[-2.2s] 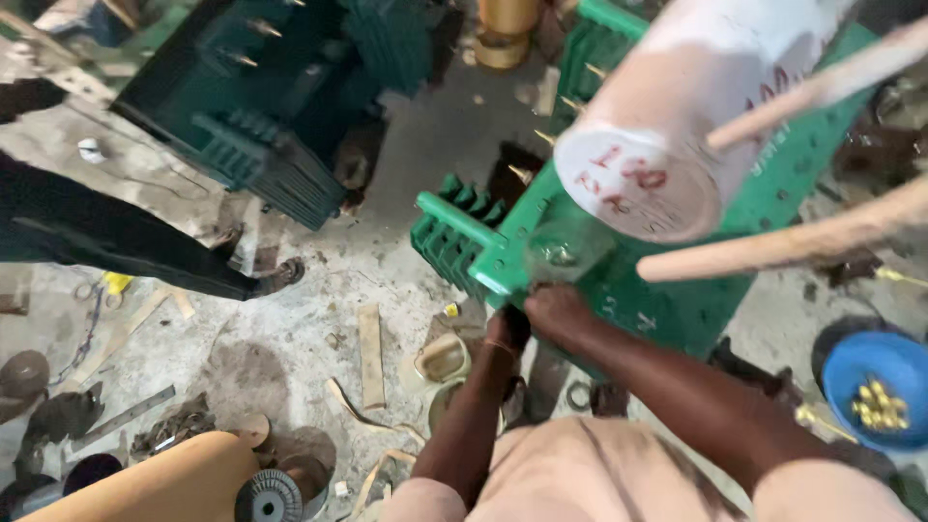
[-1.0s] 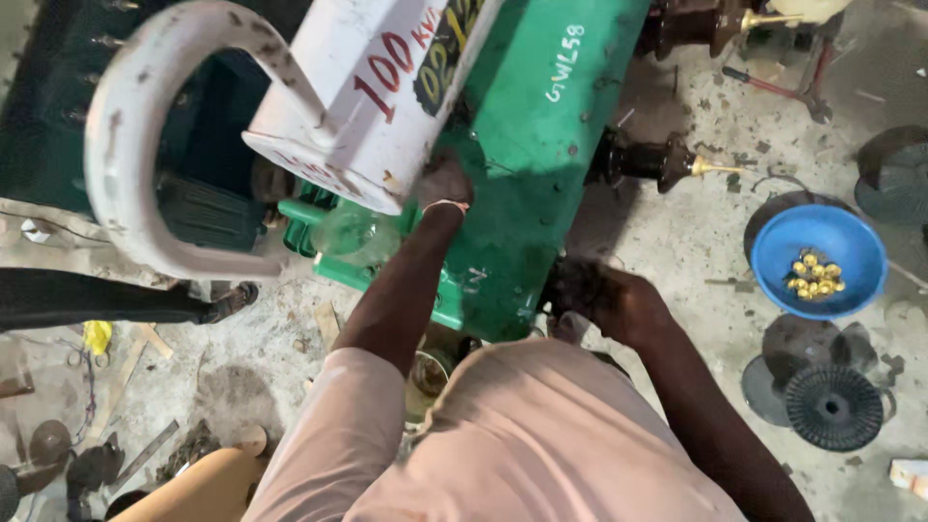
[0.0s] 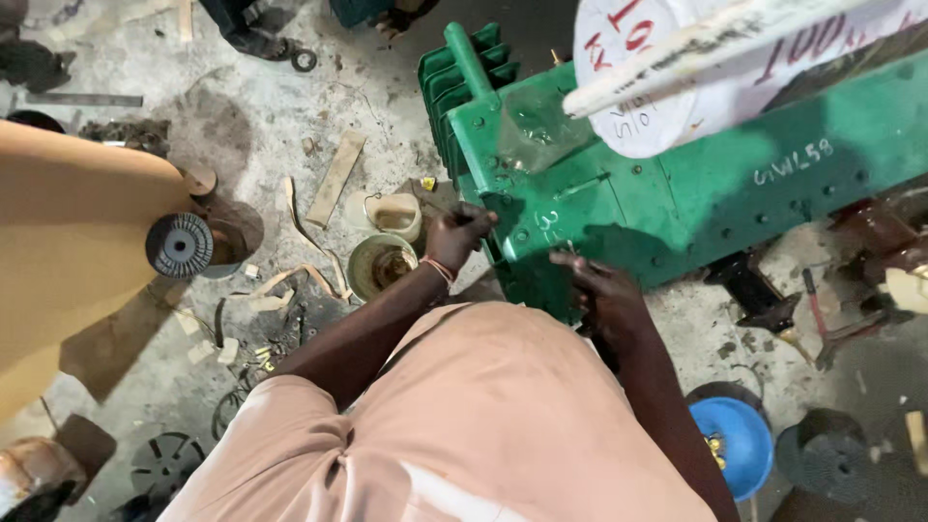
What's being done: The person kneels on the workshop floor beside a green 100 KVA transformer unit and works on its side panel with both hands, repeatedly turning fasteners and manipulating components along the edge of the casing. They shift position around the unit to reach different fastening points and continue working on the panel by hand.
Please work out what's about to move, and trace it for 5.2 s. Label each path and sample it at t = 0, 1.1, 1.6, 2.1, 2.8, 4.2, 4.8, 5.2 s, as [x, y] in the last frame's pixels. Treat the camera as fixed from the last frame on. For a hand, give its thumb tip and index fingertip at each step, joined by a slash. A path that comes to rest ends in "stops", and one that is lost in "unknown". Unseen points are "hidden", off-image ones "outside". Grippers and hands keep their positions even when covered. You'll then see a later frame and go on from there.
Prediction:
small metal bolt with nut: [492, 218] [504, 172] [509, 177] stops
left hand: [491, 215]/[487, 219] [497, 173]/[492, 178] [497, 178]/[491, 186] [504, 174]/[512, 177] [502, 176]/[509, 176] [508, 170]/[511, 177] [509, 169]/[504, 180] [519, 203]/[509, 201]
right hand: [581, 259]/[561, 251] [495, 173]/[501, 171] [492, 190]/[506, 174] [494, 189]/[508, 174] [491, 195]/[507, 177] [495, 195]/[501, 168] stops

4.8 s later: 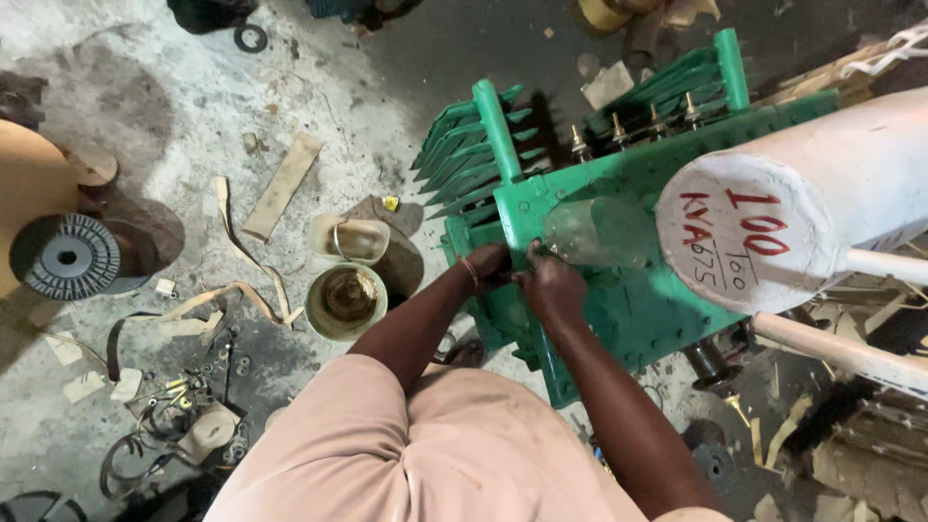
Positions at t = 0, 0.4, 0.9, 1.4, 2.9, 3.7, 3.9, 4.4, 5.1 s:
small metal bolt with nut: [535, 246] [534, 247] [529, 214] [528, 208] [527, 209] [524, 210] stops
left hand: [528, 239]/[523, 252] [529, 270]/[517, 266] [510, 208]/[511, 217] [519, 202]/[519, 216] [518, 202]/[522, 216] [514, 203]/[518, 215] [511, 204]/[520, 211] [525, 202]/[524, 221] [518, 198]/[527, 210]
right hand: [517, 274]/[528, 246] [516, 275]/[529, 244] [500, 249]/[532, 206] [508, 244]/[533, 199] [505, 250]/[528, 206] [502, 249]/[524, 206] [497, 252]/[522, 207] [497, 252]/[523, 207] [491, 250]/[515, 208]

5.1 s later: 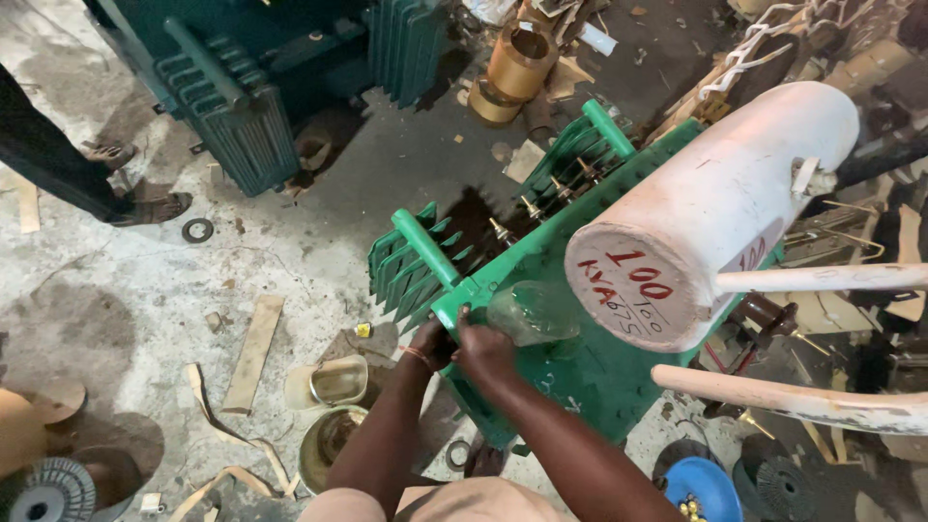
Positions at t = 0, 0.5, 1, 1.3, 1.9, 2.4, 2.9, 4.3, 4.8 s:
left hand: [460, 300]/[472, 308] [460, 305]/[473, 303] [456, 304]/[468, 307] [457, 302]/[467, 312] [462, 303]/[467, 309] [463, 308]/[465, 319] [465, 316]/[459, 324] [401, 332]/[410, 340] [363, 480]/[366, 477]
right hand: [455, 354]/[462, 309] [453, 352]/[459, 309] [455, 356]/[461, 320] [457, 352]/[462, 311] [456, 356]/[463, 309] [457, 354]/[464, 306] [455, 353]/[462, 305] [466, 400]/[465, 367] [608, 465]/[602, 470]

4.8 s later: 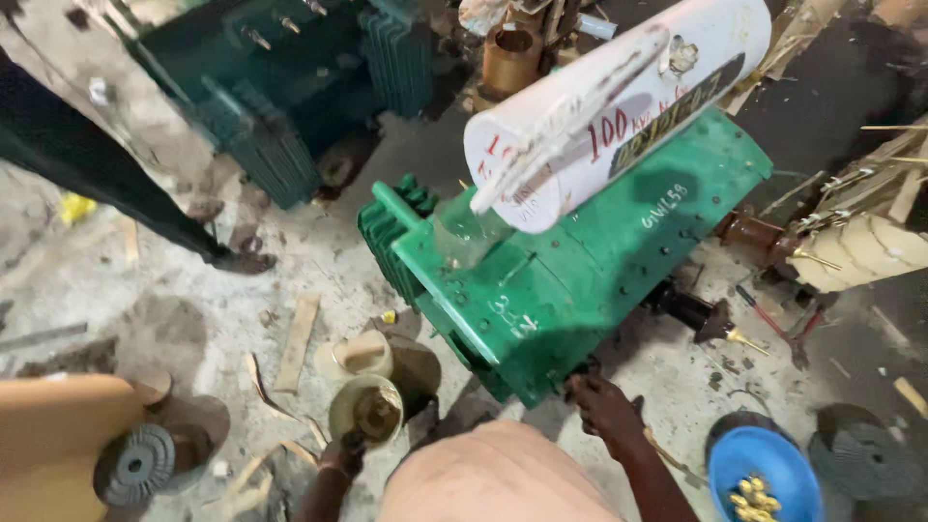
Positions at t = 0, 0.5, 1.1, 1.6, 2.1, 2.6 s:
left hand: [362, 413]/[367, 413] outside outside outside outside [48, 372]/[65, 376]
right hand: [578, 384]/[575, 392] [539, 412]/[541, 431] [448, 430]/[449, 439] [397, 447]/[400, 454] [257, 393]/[262, 404] [282, 286]/[286, 293]

